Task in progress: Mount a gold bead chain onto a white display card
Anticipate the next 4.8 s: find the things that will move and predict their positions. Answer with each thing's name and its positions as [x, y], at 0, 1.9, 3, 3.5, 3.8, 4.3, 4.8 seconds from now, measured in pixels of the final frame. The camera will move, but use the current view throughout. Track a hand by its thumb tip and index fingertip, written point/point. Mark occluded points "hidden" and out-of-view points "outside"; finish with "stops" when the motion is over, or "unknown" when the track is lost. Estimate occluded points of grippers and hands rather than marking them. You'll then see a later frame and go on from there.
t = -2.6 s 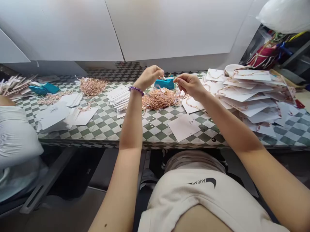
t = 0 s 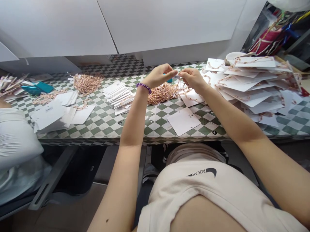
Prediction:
gold bead chain: [181, 82] [201, 93] [205, 107] [195, 97] [198, 106] [198, 118] [199, 123]
white display card: [184, 121] [184, 121] [196, 111] [194, 111] [195, 112] [198, 115] [201, 115]
right hand: [178, 74]/[181, 77] [235, 44]/[219, 75] [210, 50]/[200, 67] [193, 63]/[186, 67] [195, 67]/[194, 64] [202, 110]/[203, 102] [211, 117]/[213, 111]

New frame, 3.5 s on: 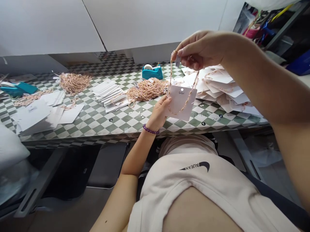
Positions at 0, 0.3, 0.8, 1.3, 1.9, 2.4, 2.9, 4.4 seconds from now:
gold bead chain: [183, 90] [185, 98] [185, 109] [185, 112] [183, 117] [184, 110] [179, 114] [173, 107]
white display card: [182, 103] [182, 104] [185, 107] [186, 105] [186, 109] [183, 104] [180, 101] [172, 95]
left hand: [173, 96]/[176, 94] [173, 96]/[177, 95] [171, 96]/[181, 98] [171, 101]/[182, 102] [174, 103]/[172, 108] [173, 100]/[174, 98] [166, 97]/[169, 95] [159, 92]/[164, 91]
right hand: [178, 57]/[172, 61] [181, 61]/[180, 59] [188, 101]/[190, 94] [195, 106]/[197, 100] [193, 113]/[198, 105] [205, 99]/[195, 98] [195, 102]/[192, 103] [186, 92]/[185, 95]

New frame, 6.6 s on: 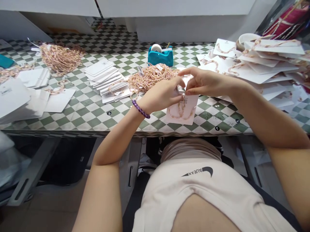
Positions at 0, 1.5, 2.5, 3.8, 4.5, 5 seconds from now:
gold bead chain: [182, 108] [180, 126] [180, 128] [182, 127] [179, 125] [179, 125]
white display card: [183, 108] [180, 132] [180, 130] [183, 127] stops
left hand: [180, 96]/[184, 89] [183, 117]/[179, 124] [177, 120]/[180, 113] [181, 128]/[182, 122] [178, 131]/[177, 121] [177, 126]/[174, 124]

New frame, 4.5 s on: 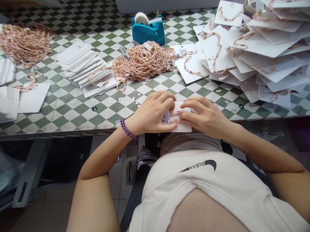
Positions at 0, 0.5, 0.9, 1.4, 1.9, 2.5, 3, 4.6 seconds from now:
left hand: [176, 123]/[173, 111] [173, 117]/[171, 115] [174, 119]/[171, 115] [175, 120]/[175, 113] [170, 116]/[170, 118] [171, 118]/[169, 118] [171, 117]/[167, 115] [173, 116]/[169, 118]
right hand: [182, 120]/[182, 117] [180, 117]/[181, 116] [180, 119]/[178, 118] [181, 121]/[177, 120] [179, 120]/[173, 118] [183, 118]/[176, 117] [178, 118]/[173, 114] unknown

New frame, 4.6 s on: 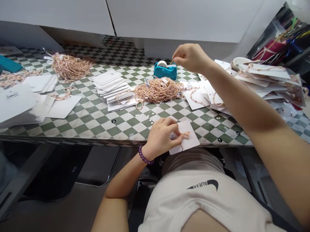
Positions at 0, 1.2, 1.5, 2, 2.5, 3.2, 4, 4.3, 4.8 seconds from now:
piece of clear tape: hidden hidden [174, 65] [175, 65] [176, 67] [177, 69] [183, 109] [188, 137] [189, 136]

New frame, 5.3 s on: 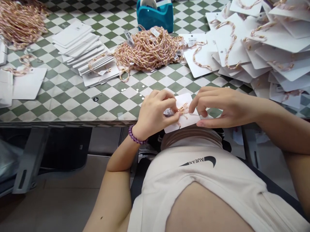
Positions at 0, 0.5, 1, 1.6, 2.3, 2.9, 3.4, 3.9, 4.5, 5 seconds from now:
gold bead chain: [183, 110] [181, 111] [180, 113] [178, 114] [183, 112] [180, 115] [179, 114] [179, 115] [178, 116] [184, 112]
left hand: [178, 111]/[173, 114] [177, 111]/[174, 113] [178, 110]/[174, 112] [177, 111]/[175, 111] [179, 112]/[175, 113] [177, 113]/[174, 115] [177, 112]/[174, 115] [177, 112]/[174, 115] [176, 112]/[174, 114] [176, 111]/[177, 104]
right hand: [196, 120]/[203, 117] [188, 117]/[193, 119] [183, 113]/[190, 117] [180, 114]/[184, 114] [182, 113]/[183, 108] [182, 112]/[182, 108] [182, 110]/[184, 104] [181, 110]/[177, 112] [179, 114]/[172, 103] [182, 131]/[181, 114]

